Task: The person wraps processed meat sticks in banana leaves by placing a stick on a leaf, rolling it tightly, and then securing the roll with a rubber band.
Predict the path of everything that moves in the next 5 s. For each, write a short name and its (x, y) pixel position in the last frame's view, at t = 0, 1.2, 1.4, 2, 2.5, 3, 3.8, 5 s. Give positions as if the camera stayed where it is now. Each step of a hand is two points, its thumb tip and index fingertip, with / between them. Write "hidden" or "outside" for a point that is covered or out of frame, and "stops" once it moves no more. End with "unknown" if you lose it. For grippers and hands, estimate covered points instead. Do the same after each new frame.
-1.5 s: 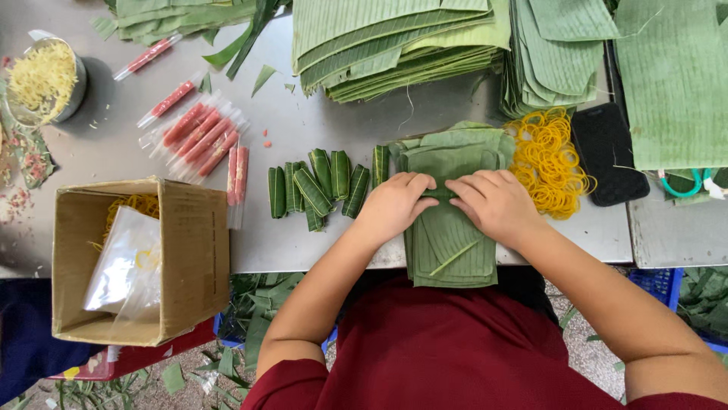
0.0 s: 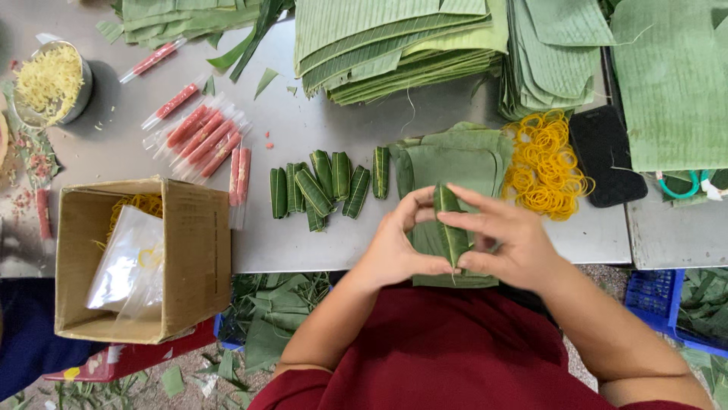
rolled banana leaf parcel: (450, 225) (458, 258) (458, 254) (466, 260) (434, 236) (450, 254) (365, 199) (422, 221)
yellow rubber band: hidden hidden hidden hidden hidden (457, 215) (416, 235) hidden
left hand: (451, 270)/(440, 191) (447, 293)/(458, 221) (444, 261)/(464, 222) (465, 276)/(458, 218) (446, 276)/(421, 199) (443, 294)/(435, 217) (386, 228)/(340, 171) (441, 263)/(401, 193)
right hand: (460, 260)/(447, 217) (465, 237)/(453, 221) (471, 242)/(458, 232) (473, 232)/(462, 223) (535, 149)/(540, 146) (459, 229)/(451, 230) (461, 264)/(453, 263) (439, 238)/(408, 221)

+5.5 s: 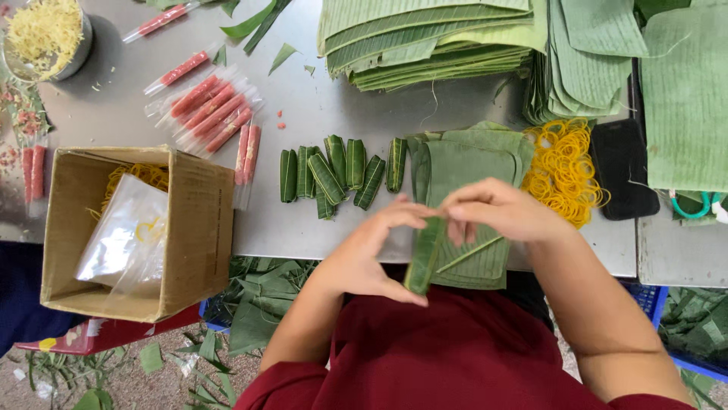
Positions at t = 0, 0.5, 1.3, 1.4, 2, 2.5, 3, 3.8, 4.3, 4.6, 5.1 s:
rolled banana leaf parcel: (424, 255) (282, 172) (287, 182) stops
large banana leaf sheet: (404, 9) outside (375, 91) (446, 62) (372, 115) (234, 154) (377, 163) (296, 168) (73, 312) (86, 314) (302, 191)
left hand: (422, 302)/(424, 225) (305, 203)/(294, 171) (322, 143)/(312, 131) (252, 140)/(247, 137) (363, 161)/(357, 141) (252, 165)/(259, 144) (361, 196)/(359, 172) (254, 219)/(233, 190) (110, 318)/(22, 365) (97, 321)/(73, 289) (335, 238)/(338, 214)
right hand: (453, 213)/(439, 223) (439, 18)/outside (498, 112)/(479, 110) (557, 71)/(537, 71) (535, 182)/(489, 157) (631, 193)/(613, 226) (421, 252)/(421, 254) (403, 254)/(413, 238) (328, 296)/(317, 291) (318, 315)/(317, 249) outside

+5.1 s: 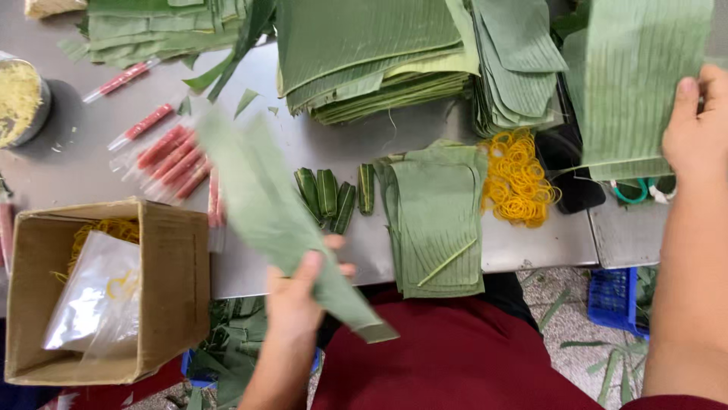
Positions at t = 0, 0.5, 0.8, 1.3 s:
large banana leaf sheet: (279, 216) (451, 240) (442, 272) (422, 305)
rectangular banana leaf piece: (640, 85) (621, 105) stops
left hand: (314, 258)/(316, 234) (450, 283)/(465, 251) (419, 228)/(446, 234) (440, 288)/(444, 282)
right hand: (674, 97)/(678, 87) (521, 174)/(480, 183) (463, 264)/(450, 239) (431, 262)/(443, 253)

